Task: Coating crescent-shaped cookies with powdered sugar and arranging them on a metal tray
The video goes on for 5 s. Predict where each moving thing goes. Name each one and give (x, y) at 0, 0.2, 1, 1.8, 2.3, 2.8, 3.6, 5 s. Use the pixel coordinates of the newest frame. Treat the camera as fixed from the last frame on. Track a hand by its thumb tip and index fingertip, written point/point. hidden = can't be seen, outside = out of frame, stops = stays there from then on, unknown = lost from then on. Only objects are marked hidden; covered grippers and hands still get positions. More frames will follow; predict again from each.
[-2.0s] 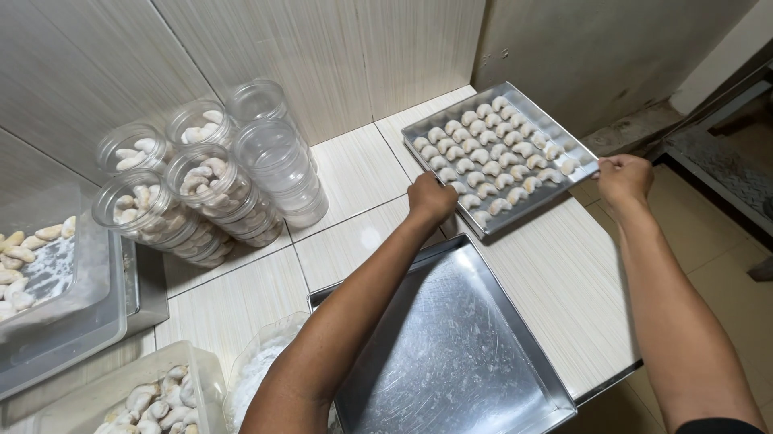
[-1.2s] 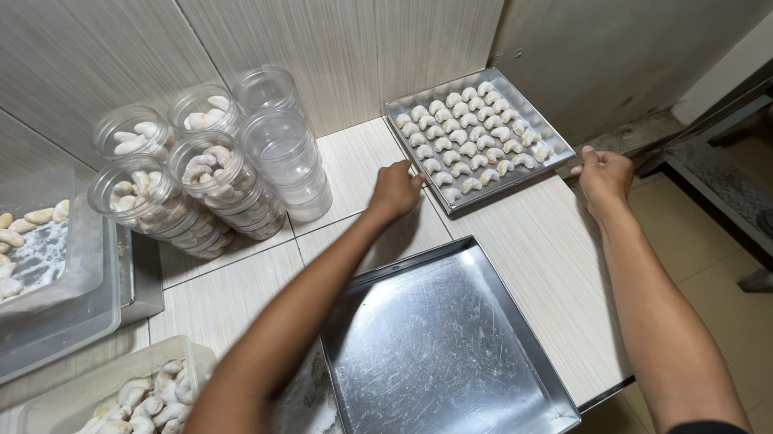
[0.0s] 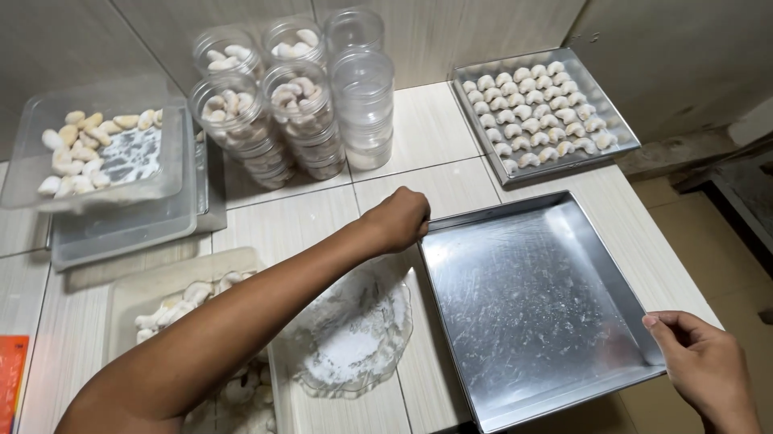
scratched square metal tray: (535, 307) (529, 306) (522, 290) (470, 314) stops
left hand: (420, 225)/(407, 232) (411, 228)/(405, 234) (211, 235)/(215, 216) (115, 263)/(131, 258) (201, 367)/(207, 334) (60, 267)/(53, 235) (65, 276)/(80, 283) (73, 284)/(84, 295)
right hand: (649, 321)/(645, 325) (638, 320)/(635, 325) (574, 299)/(581, 308) (469, 299)/(469, 293) (509, 284)/(507, 274) (462, 300)/(452, 275) (194, 326)/(195, 317) (341, 360)/(338, 354)

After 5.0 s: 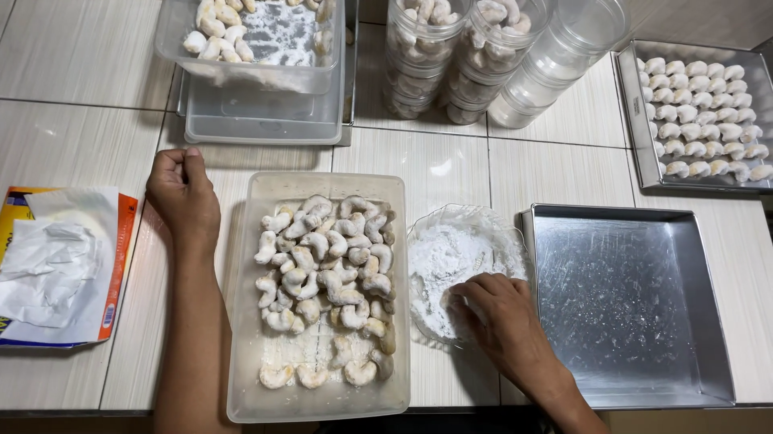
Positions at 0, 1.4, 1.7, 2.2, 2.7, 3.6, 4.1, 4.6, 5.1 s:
crescent cookie: (448, 298) (450, 304) (448, 301) (448, 304) (463, 306) (465, 302) (465, 299) (454, 299) (458, 296)
right hand: (456, 306)/(452, 300) (457, 312)/(453, 303) (456, 312)/(453, 299) (464, 317)/(457, 301) (476, 314)/(473, 299) (463, 313)/(465, 297) (474, 312)/(466, 294) (466, 309)/(464, 298) (468, 306)/(459, 298)

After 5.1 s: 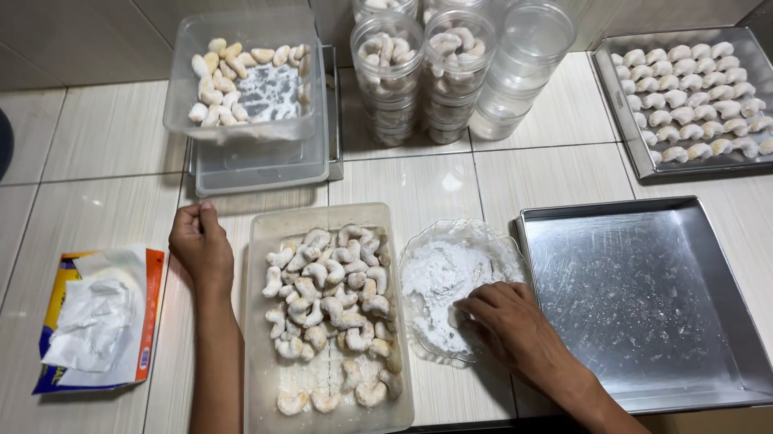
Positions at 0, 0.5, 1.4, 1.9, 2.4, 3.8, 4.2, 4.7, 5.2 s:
crescent cookie: (460, 315) (468, 308) (532, 226) (532, 229) (526, 229) hidden (539, 236) stops
crescent cookie: hidden hidden hidden hidden hidden hidden hidden (292, 262) (375, 266)
right hand: (471, 323)/(461, 316) (478, 311)/(472, 302) (539, 232)/(543, 218) (540, 234)/(540, 220) (537, 235)/(536, 221) (420, 290)/(411, 278) (305, 263)/(301, 247) (301, 267)/(295, 258) (384, 278)/(375, 261)

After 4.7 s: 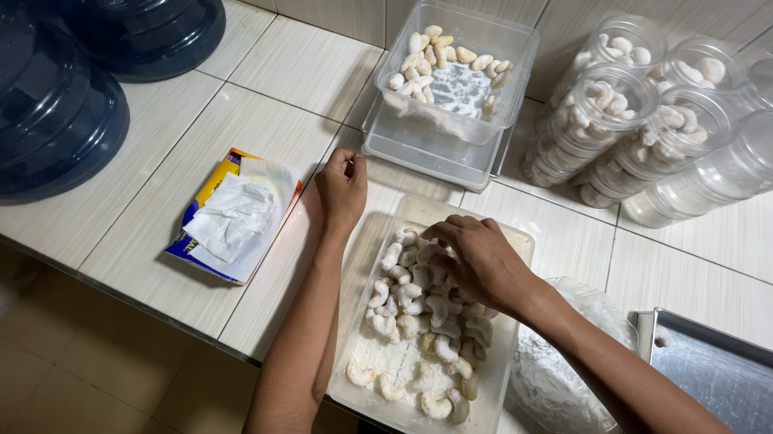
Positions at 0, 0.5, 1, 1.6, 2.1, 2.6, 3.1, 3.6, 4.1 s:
crescent cookie: (429, 251) (535, 295) (600, 371) (561, 384) (562, 383) (548, 377) (554, 372) (546, 378) (545, 376)
left hand: (358, 157)/(360, 166) (360, 163)/(360, 170) (361, 168)/(359, 180) stops
right hand: (436, 259)/(431, 247) (541, 311)/(537, 291) (603, 383)/(605, 373) (567, 399)/(562, 393) (570, 393)/(566, 382) (562, 392)/(553, 380) (558, 391)/(561, 371) (554, 399)/(549, 375) (552, 390)/(555, 380)

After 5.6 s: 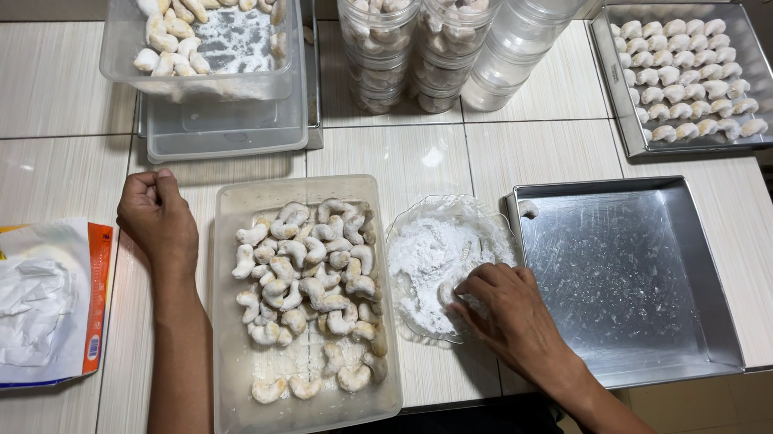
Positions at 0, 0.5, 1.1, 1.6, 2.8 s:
crescent cookie: (447, 292) (451, 289) (456, 293) (566, 207) (558, 203)
right hand: (451, 308)/(460, 300) (464, 295)/(453, 284) (466, 293)/(454, 283) (571, 218)/(569, 202) (576, 204)/(578, 186)

